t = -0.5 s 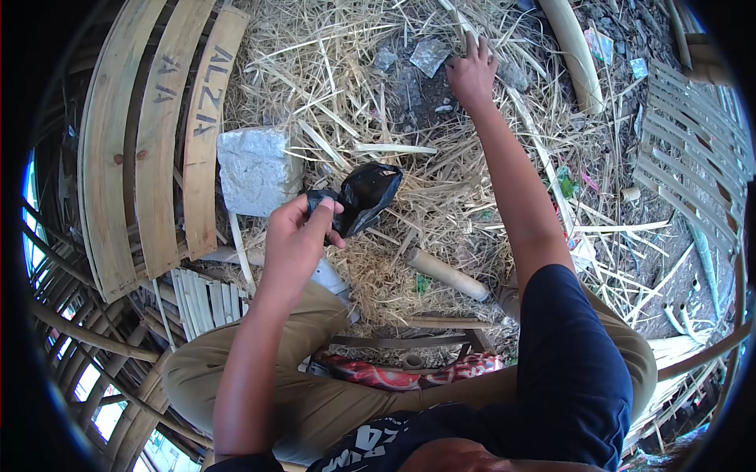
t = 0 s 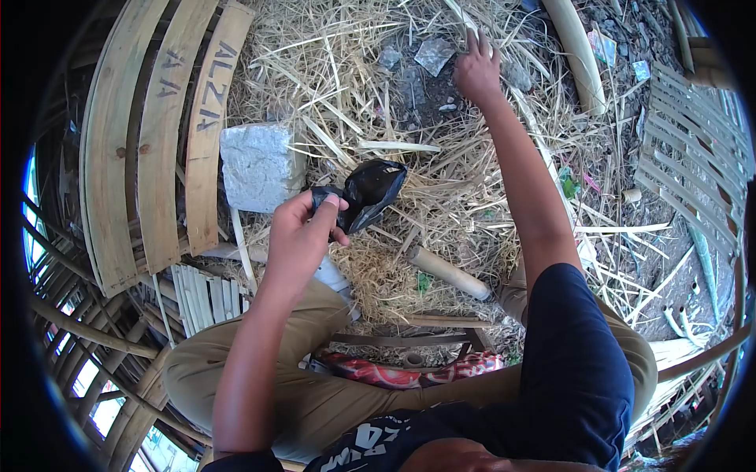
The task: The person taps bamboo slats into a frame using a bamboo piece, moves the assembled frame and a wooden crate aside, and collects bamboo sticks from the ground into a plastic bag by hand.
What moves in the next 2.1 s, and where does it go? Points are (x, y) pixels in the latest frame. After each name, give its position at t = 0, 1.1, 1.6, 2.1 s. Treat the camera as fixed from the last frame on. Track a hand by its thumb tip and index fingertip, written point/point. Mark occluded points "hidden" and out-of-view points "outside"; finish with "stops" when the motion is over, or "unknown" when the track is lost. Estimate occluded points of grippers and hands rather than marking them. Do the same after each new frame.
black plastic bag: (366, 194) (354, 199) (352, 201) (354, 195)
small brown bamboo scrap: hidden (349, 177) (333, 180) hidden
left hand: (337, 195)/(344, 208) (337, 187)/(336, 189) (326, 181)/(330, 199) (320, 184)/(324, 200)
right hand: (461, 63)/(464, 63) (345, 178)/(340, 178) (339, 183)/(337, 181) (372, 123)/(372, 111)

